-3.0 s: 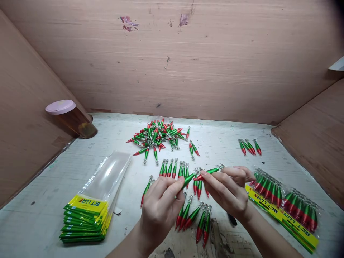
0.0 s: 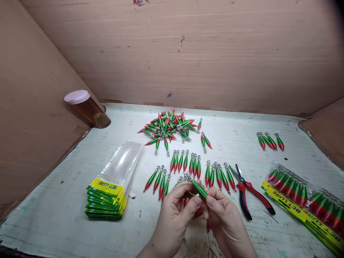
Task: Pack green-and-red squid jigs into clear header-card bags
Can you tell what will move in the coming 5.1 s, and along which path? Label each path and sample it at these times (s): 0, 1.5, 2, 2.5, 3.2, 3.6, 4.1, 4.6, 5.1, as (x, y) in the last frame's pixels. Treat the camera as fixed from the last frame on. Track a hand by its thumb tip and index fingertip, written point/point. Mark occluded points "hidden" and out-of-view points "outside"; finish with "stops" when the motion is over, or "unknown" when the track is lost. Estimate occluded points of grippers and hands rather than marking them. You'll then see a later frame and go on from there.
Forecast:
green-and-red squid jig: (195, 206) (187, 190) (178, 189) (173, 191) stops
green-and-red squid jig: (201, 191) (208, 175) (229, 150) stops
green-and-red squid jig: (203, 142) (203, 142) (203, 142) (203, 143) (200, 157) (200, 160) stops
green-and-red squid jig: (207, 141) (207, 141) (207, 141) (219, 133) (217, 153) (208, 158) (207, 158) (208, 156) (212, 157)
left hand: (200, 197)/(201, 189) (193, 184)/(194, 183) (196, 177)/(196, 181) (211, 139)/(210, 137) (202, 157)/(206, 154) (203, 162)/(202, 159) (203, 164)/(201, 160) (201, 160)/(203, 157) (199, 159)/(203, 157)
right hand: (208, 196)/(207, 204) (210, 178)/(208, 186) (226, 149)/(228, 149) (213, 137)/(214, 136) (214, 163)/(214, 165) (206, 167)/(206, 171) (205, 169)/(204, 168) (208, 168)/(205, 166) (212, 166)/(208, 164)

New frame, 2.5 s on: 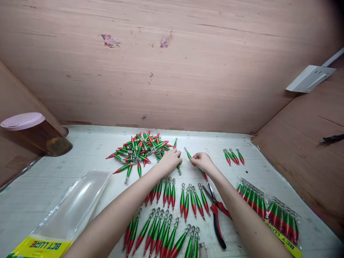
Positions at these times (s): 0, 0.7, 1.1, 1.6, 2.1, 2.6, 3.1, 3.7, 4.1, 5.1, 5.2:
green-and-red squid jig: (178, 166) (170, 186) (169, 190) (168, 191) (166, 190) (166, 191) (165, 191) (174, 166) (175, 167) (178, 171) (178, 171)
green-and-red squid jig: (190, 156) (180, 186) (173, 192) (172, 192) (173, 190) (175, 190) (173, 192) (192, 166) (191, 168) (186, 172) (186, 172)
left hand: (185, 161)/(184, 159) (172, 187)/(177, 181) (173, 193)/(173, 188) (172, 195)/(172, 190) (170, 191)/(174, 185) (169, 190)/(173, 186) (173, 197)/(168, 189) (179, 172)/(174, 166) (185, 167)/(181, 163) (147, 206)/(148, 211) (148, 205)/(150, 211)
right hand: (188, 158)/(189, 157) (183, 191)/(185, 193) (176, 199)/(177, 201) (175, 200)/(175, 199) (177, 199)/(176, 195) (180, 196)/(179, 194) (174, 202)/(182, 197) (194, 171)/(195, 172) (192, 170)/(196, 172) (162, 148)/(161, 143) unknown

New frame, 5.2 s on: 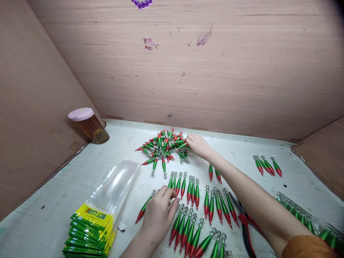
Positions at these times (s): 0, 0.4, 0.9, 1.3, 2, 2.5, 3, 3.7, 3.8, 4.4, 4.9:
green-and-red squid jig: (182, 147) (180, 175) (185, 177) (186, 177) (185, 179) (187, 190) (183, 188) (179, 184) (180, 183) (185, 180) (187, 182)
green-and-red squid jig: (189, 150) (188, 176) (205, 180) (205, 182) (210, 193) (202, 200) (199, 197) (195, 188) (196, 187) stops
left hand: (176, 197)/(176, 203) (180, 185)/(180, 173) (191, 180)/(189, 174) (188, 180)/(190, 171) (188, 182)/(190, 177) (201, 198)/(192, 195) (200, 192)/(187, 192) (197, 188)/(185, 188) (194, 185)/(188, 186) (186, 180)/(191, 175) (192, 184)/(194, 175)

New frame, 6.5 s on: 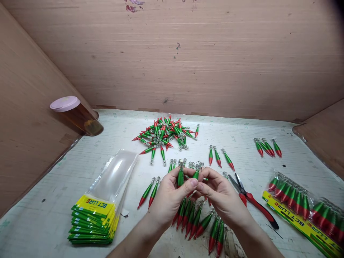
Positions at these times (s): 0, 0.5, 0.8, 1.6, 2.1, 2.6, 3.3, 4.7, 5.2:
green-and-red squid jig: (181, 178) (179, 179) (178, 179) (169, 165) (155, 198) (160, 197) (160, 201) stops
green-and-red squid jig: (195, 177) (195, 179) (194, 179) (208, 162) (201, 158) (208, 157) stops
clear bag with yellow header card: (109, 184) (109, 184) (109, 184) (109, 184) (109, 184) (109, 184) (109, 182) (200, 256) outside
left hand: (198, 179)/(194, 175) (200, 181)/(193, 176) (199, 182)/(191, 177) (174, 163)/(175, 156) (157, 199)/(156, 195) (168, 209)/(170, 204) (93, 188)/(92, 188) unknown
right hand: (197, 184)/(200, 184) (197, 186)/(200, 185) (192, 195)/(198, 187) (203, 166)/(205, 166) (202, 161)/(203, 157) (201, 187)/(207, 187) (222, 207)/(224, 206) (210, 254)/(205, 213) outside

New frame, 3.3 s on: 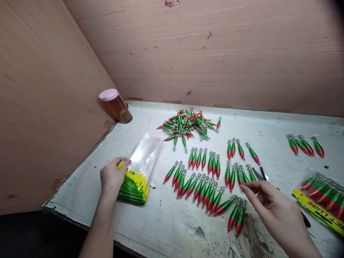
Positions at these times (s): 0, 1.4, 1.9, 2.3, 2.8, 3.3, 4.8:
clear bag with yellow header card: (140, 159) (223, 214) (248, 237) (232, 233) (218, 232) (210, 234) (220, 242)
green-and-red squid jig: (240, 219) hidden hidden hidden (241, 216) (243, 218) (223, 248)
right hand: (244, 189)/(246, 191) (235, 214)/(231, 185) (265, 243)/(280, 247) (269, 218)/(262, 217) (248, 196)/(247, 201) (253, 203)/(255, 204) outside/(251, 255)

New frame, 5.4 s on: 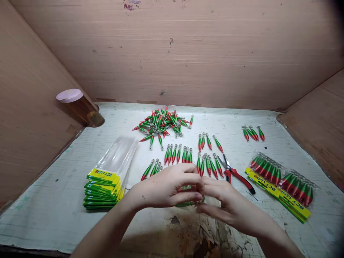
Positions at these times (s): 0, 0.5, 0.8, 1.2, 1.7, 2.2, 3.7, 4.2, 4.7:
clear bag with yellow header card: (185, 201) (170, 166) (170, 166) (169, 170) (165, 170) stops
green-and-red squid jig: (187, 195) (173, 161) (172, 162) (171, 163) (172, 164) (173, 165) (165, 161) stops
green-and-red squid jig: (201, 198) (201, 198) (201, 198) (201, 198) (201, 198) (201, 198) (201, 198) (201, 196) (207, 205)
left hand: (202, 196)/(205, 199) (159, 148)/(169, 149) (165, 155)/(169, 153) (161, 154)/(167, 154) (169, 160)/(172, 156) (170, 162)/(175, 157) (163, 164)/(165, 158) stops
right hand: (197, 207)/(192, 206) (191, 182)/(180, 177) (186, 181)/(178, 174) (187, 182)/(179, 174) (186, 181)/(179, 175) (186, 180)/(178, 173) (216, 179)/(212, 179) (215, 184)/(210, 188) (226, 202)/(223, 203)

